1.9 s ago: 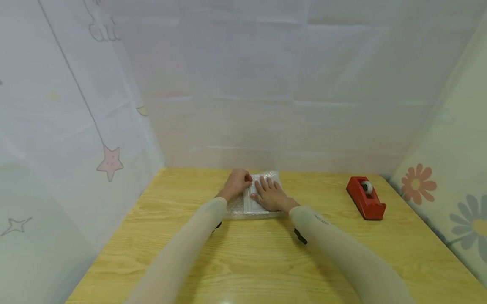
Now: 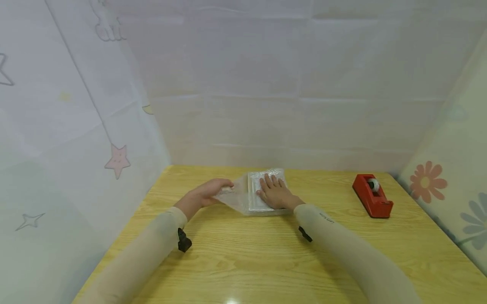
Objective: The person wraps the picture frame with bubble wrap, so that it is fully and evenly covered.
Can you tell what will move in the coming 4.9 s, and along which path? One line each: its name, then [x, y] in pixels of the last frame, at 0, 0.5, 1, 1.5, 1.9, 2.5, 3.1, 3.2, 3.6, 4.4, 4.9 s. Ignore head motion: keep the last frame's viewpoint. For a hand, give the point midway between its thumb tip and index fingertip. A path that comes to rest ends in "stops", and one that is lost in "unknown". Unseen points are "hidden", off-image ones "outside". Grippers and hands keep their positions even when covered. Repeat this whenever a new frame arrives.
clear bubble wrap sheet: [255, 194] [259, 193] [263, 194] [265, 193] stops
left hand: [228, 184] [241, 182] [248, 178] [252, 195] [254, 189] [262, 194] [270, 200] [273, 201] [280, 205] [277, 207] [277, 207]

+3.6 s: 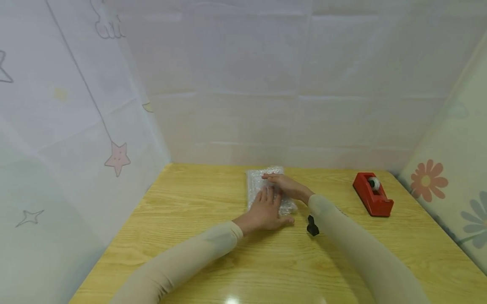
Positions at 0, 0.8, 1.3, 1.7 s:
right hand: [259, 177] [260, 178] [277, 172] [321, 168]

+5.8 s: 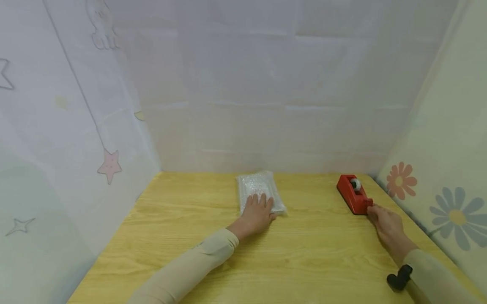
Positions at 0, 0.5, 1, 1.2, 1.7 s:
strip of clear tape: [367, 203] [367, 204] [368, 211] [368, 214] [340, 205]

